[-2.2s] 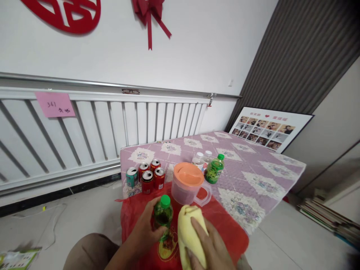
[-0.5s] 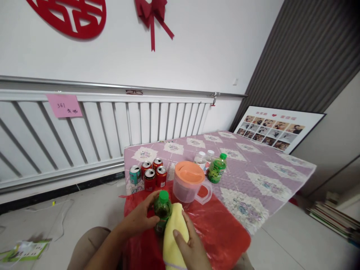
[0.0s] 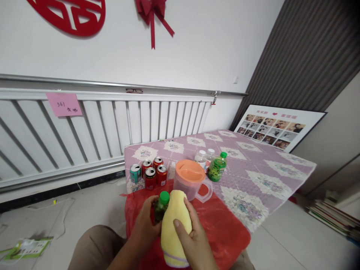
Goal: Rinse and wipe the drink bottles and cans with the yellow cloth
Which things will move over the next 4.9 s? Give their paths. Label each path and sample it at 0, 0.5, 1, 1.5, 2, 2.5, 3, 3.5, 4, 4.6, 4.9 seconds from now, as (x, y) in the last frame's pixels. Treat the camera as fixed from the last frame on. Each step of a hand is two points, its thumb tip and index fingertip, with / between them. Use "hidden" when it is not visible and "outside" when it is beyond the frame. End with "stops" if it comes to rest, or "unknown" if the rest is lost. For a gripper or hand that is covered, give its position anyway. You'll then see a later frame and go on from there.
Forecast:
yellow cloth: (175, 228) (177, 232) (173, 234) (172, 220) (178, 227) (172, 232) (171, 225) (175, 231) (171, 230) (172, 225) (170, 239)
left hand: (164, 219)/(159, 198) (157, 222)/(163, 193) (161, 219)/(156, 197) (164, 221)/(160, 195) (158, 223)/(158, 192) (161, 221)/(156, 197) (163, 220)/(156, 198) (156, 222)/(156, 192) (162, 220)/(155, 198) (161, 221)/(159, 199) (158, 225)/(156, 199)
right hand: (178, 219)/(185, 199) (179, 221)/(184, 202) (175, 223)/(180, 206) (176, 212)/(184, 193) (179, 220)/(186, 202) (174, 223)/(180, 206) (174, 216)/(181, 199) (177, 221)/(183, 203) (174, 220)/(182, 204) (176, 217)/(185, 197) (173, 229)/(179, 210)

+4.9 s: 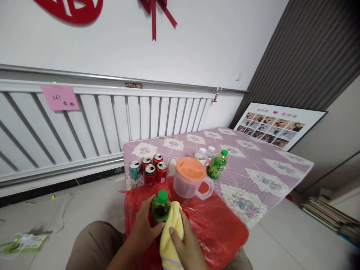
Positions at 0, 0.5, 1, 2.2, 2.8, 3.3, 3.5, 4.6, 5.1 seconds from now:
green tea bottle with green cap: (160, 209) (158, 208) (160, 210) (158, 215) (159, 210) (176, 218) (176, 219) (194, 238) (199, 236)
yellow cloth: (170, 235) (170, 224) (178, 237) (212, 231) (217, 235) (230, 240) stops
left hand: (158, 222)/(156, 197) (164, 220)/(156, 197) (161, 222)/(155, 198) (165, 221)/(152, 205) (163, 215)/(154, 199) (179, 228)/(167, 198) (184, 230)/(170, 198) (194, 269)/(191, 226) (182, 258)/(183, 228)
right hand: (174, 226)/(179, 207) (174, 218)/(182, 197) (181, 234)/(183, 210) (211, 239)/(207, 215) (215, 232)/(215, 212) (185, 256)/(191, 214) (175, 256)/(186, 212) unknown

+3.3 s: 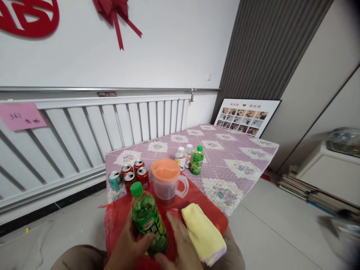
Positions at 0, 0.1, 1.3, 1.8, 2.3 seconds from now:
green tea bottle with green cap: (149, 221) (151, 222) (161, 237) (170, 233) (223, 204)
left hand: (151, 230)/(143, 202) (154, 231)/(145, 201) (158, 268)/(160, 226) (151, 261)/(157, 230) (125, 202)/(128, 200)
right hand: (161, 257)/(165, 214) (151, 260)/(162, 212) unknown

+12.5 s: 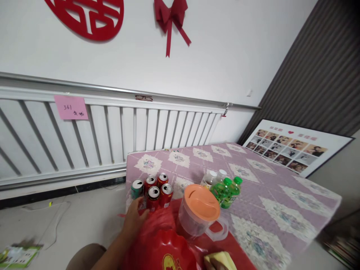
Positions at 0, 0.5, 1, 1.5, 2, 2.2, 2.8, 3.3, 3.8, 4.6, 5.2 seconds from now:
red cola can with black rim: (153, 199) (152, 198) (153, 200) (165, 235) (183, 267) (181, 269) (174, 257) (174, 257) (174, 257) (169, 247) (164, 250)
red scalloped tray with gold emblem: (168, 259) (168, 259) (168, 259) (168, 259) (168, 259) (168, 259) (168, 259) outside (166, 268) (165, 264) (165, 264)
left hand: (146, 209)/(143, 198) (154, 204)/(146, 193) (155, 204)/(149, 194) (161, 242)/(157, 219) outside/(167, 248) outside/(165, 247) outside/(146, 243) outside/(145, 264) (134, 269)/(140, 249) (157, 258)/(155, 223) (159, 257)/(157, 226)

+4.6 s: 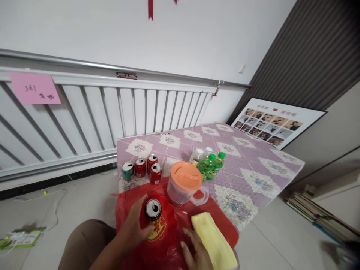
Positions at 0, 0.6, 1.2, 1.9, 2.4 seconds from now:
red cola can with black rim: (152, 213) (148, 216) (144, 217) (141, 220) (138, 218)
clear pitcher with orange lid: (184, 184) (184, 184) (182, 183) (193, 184) (188, 207)
right hand: (184, 241)/(181, 230) (213, 201)/(208, 194) (202, 184)/(202, 196) (216, 173)/(219, 187) (204, 187)/(217, 202)

